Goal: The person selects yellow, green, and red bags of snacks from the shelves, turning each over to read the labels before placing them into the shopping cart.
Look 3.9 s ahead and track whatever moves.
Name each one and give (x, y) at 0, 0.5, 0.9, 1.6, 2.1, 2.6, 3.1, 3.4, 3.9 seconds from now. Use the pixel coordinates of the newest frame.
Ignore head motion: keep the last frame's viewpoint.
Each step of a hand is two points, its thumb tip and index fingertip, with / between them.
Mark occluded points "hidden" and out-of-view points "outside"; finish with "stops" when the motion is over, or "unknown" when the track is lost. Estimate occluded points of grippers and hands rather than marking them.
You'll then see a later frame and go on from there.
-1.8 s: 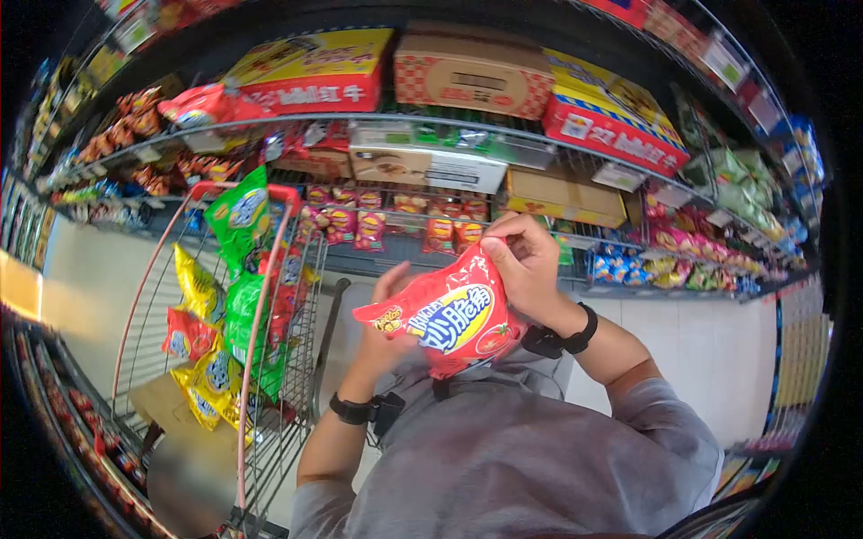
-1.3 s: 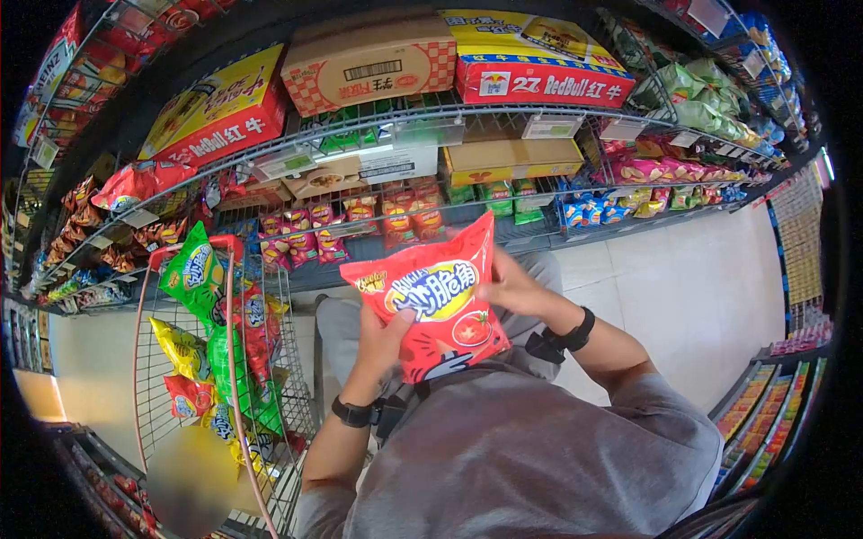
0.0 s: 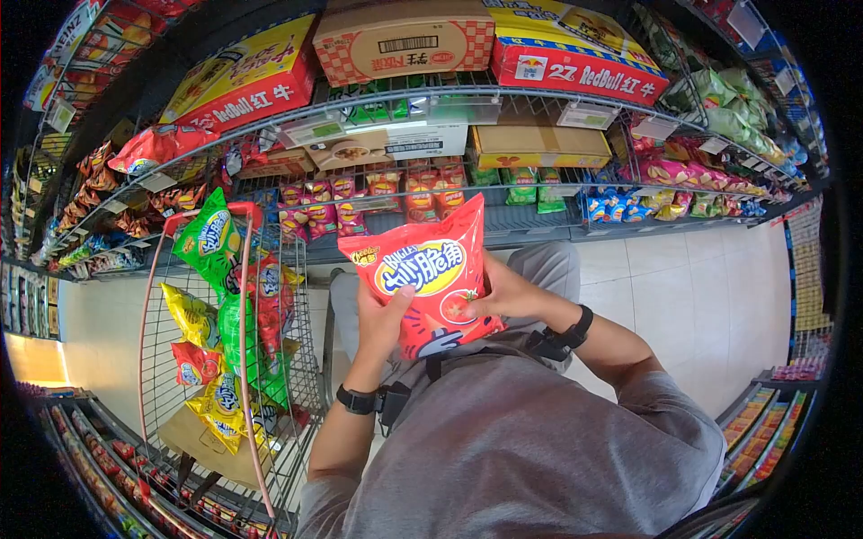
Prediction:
red Bugles snack bag: (427, 283) (427, 281) (443, 241) (378, 245) (426, 271) (425, 270) (418, 271) (415, 270) (383, 227)
left hand: (409, 285)/(389, 259) (407, 286)/(385, 260) (405, 283)/(372, 247) (395, 280)/(362, 257) (420, 314)/(393, 269) (399, 288)/(384, 264) (382, 265)/(382, 250) (379, 262)/(383, 251) (395, 281)/(330, 243)
right hand: (459, 312)/(452, 242) (454, 304)/(448, 244) (458, 262)/(467, 219) (450, 315)/(433, 251) (465, 274)/(460, 222) (459, 281)/(445, 232) (441, 264)/(430, 253) (439, 265)/(429, 250) (411, 289)/(410, 221)

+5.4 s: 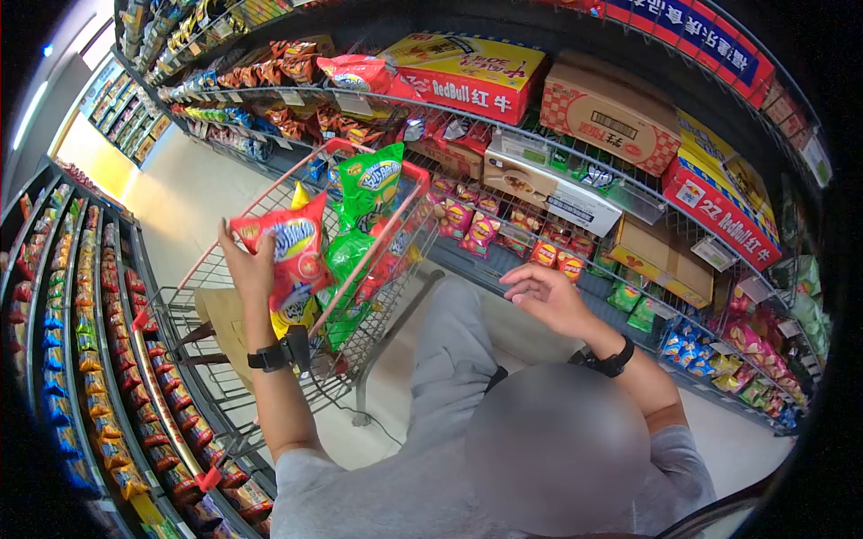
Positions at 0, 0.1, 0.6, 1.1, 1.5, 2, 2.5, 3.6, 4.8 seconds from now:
red Bugles snack bag: (287, 253) (308, 276) stops
red Bugles snack bag: (365, 75) (365, 75) (379, 80) (374, 66) (439, 250) (541, 310) (538, 315) (531, 277) (548, 306)
left hand: (271, 231)/(232, 216) (267, 212)/(229, 195) (365, 67)/(370, 51) (344, 32)/(344, 23) (461, 151)/(453, 143) (599, 287)/(592, 279) (598, 282)/(591, 275) (534, 297)/(524, 269) (543, 288)/(539, 276)
right hand: (515, 300)/(507, 283) (519, 301)/(511, 286) (571, 314)/(567, 299) (600, 328)/(597, 316) (596, 325)/(592, 310) (577, 365)/(605, 303) (574, 353)/(592, 312) (583, 338)/(606, 286) (596, 316)/(582, 299)

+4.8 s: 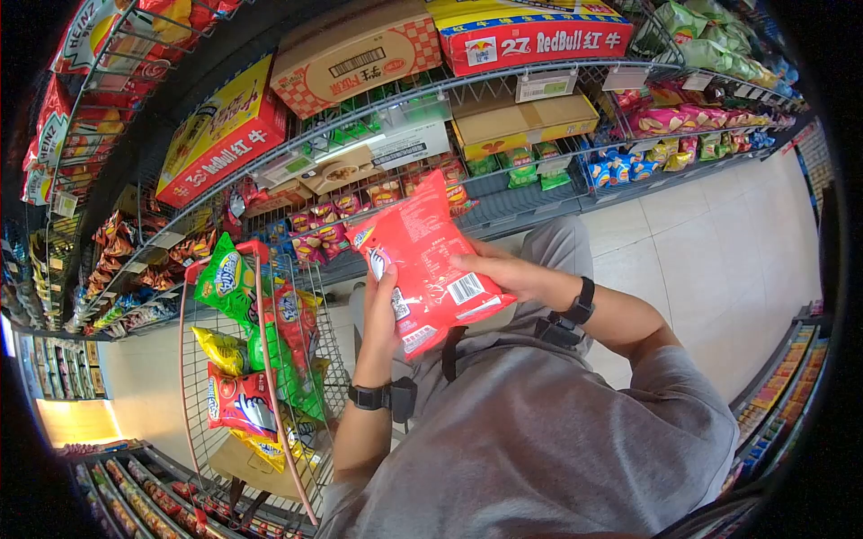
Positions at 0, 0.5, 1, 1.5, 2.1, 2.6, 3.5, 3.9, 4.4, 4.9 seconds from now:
red Bugles snack bag: (426, 265) (425, 267) (417, 237) (252, 272) (201, 346) (204, 336) stops
green Bugles snack bag: (227, 279) (227, 279) (227, 279) (227, 279) (227, 279) (225, 281) (433, 308) (442, 290) (445, 279) (438, 280)
left hand: (391, 268)/(389, 253) (391, 266)/(392, 253) (417, 282)/(384, 253) (261, 300)/(233, 293) (178, 339)/(154, 345) (208, 285)/(203, 286) (375, 285)/(371, 293) (395, 267)/(384, 255) (439, 298)/(413, 270) (432, 295)/(411, 270)
right hand: (452, 257)/(438, 243) (448, 259)/(435, 252) (435, 278)/(433, 217) (428, 302)/(405, 280) (440, 293)/(428, 286) (468, 282)/(457, 273) (473, 347)/(444, 274) (463, 299)/(463, 252) (468, 269)/(467, 239) (465, 266)/(459, 241)

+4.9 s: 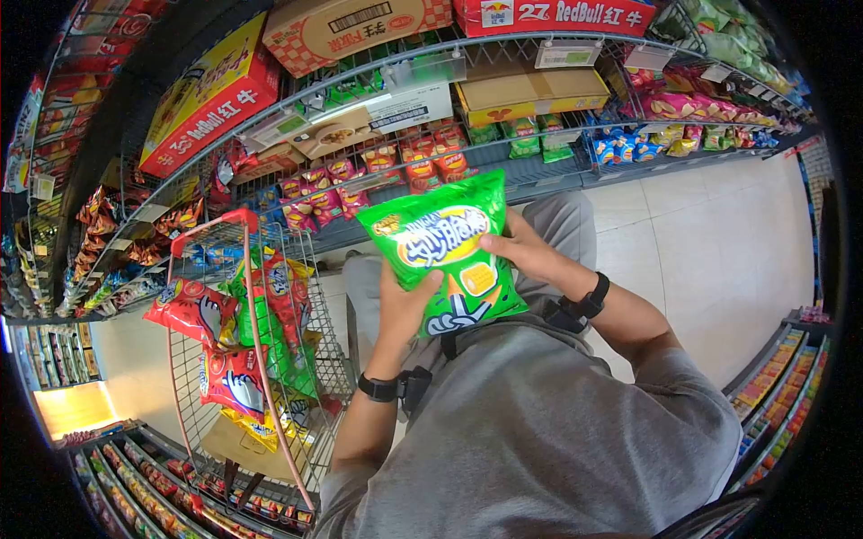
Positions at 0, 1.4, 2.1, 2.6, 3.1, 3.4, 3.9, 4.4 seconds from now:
green Bugles snack bag: (444, 253) (448, 240) (440, 225) (430, 239) (477, 226) (409, 235) (424, 270) (373, 190)
left hand: (437, 271)/(413, 243) (434, 269)/(413, 244) (408, 286)/(382, 261) (440, 271)/(412, 243) (439, 272)/(414, 247) (416, 268)/(382, 243) (386, 284)/(387, 262) (331, 231)/(313, 203)
right hand: (476, 240)/(467, 212) (469, 240)/(461, 229) (440, 252)/(444, 213) (474, 286)/(458, 236) (476, 240)/(480, 207) (437, 273)/(423, 224) (428, 258)/(416, 225) (380, 204)/(375, 171)

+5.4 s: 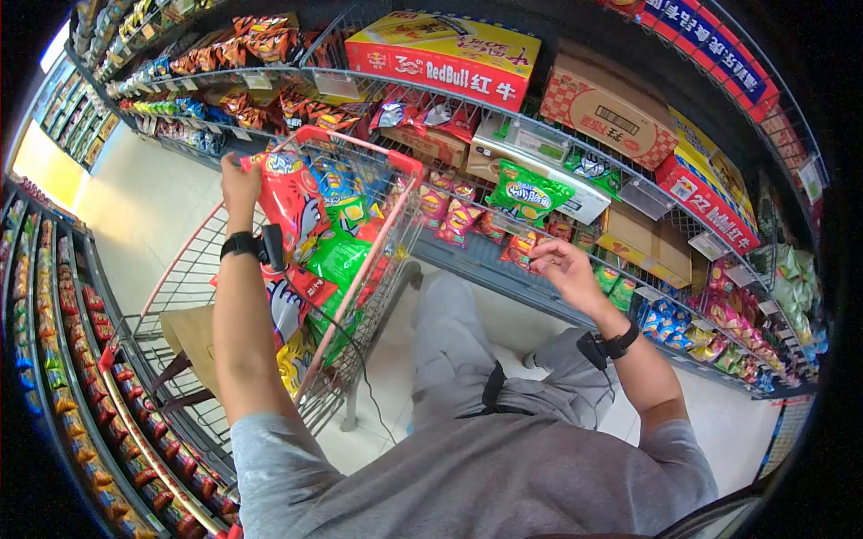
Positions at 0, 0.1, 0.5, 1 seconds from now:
red Bugles snack bag: (290, 198) (288, 185) (495, 187) (558, 268)
left hand: (259, 159)/(236, 150) (259, 154)/(242, 137) (417, 138)/(407, 81) (577, 204)/(566, 150)
right hand: (541, 267)/(536, 254) (543, 271)/(537, 257) (582, 280)/(569, 207) (613, 292)/(591, 244)

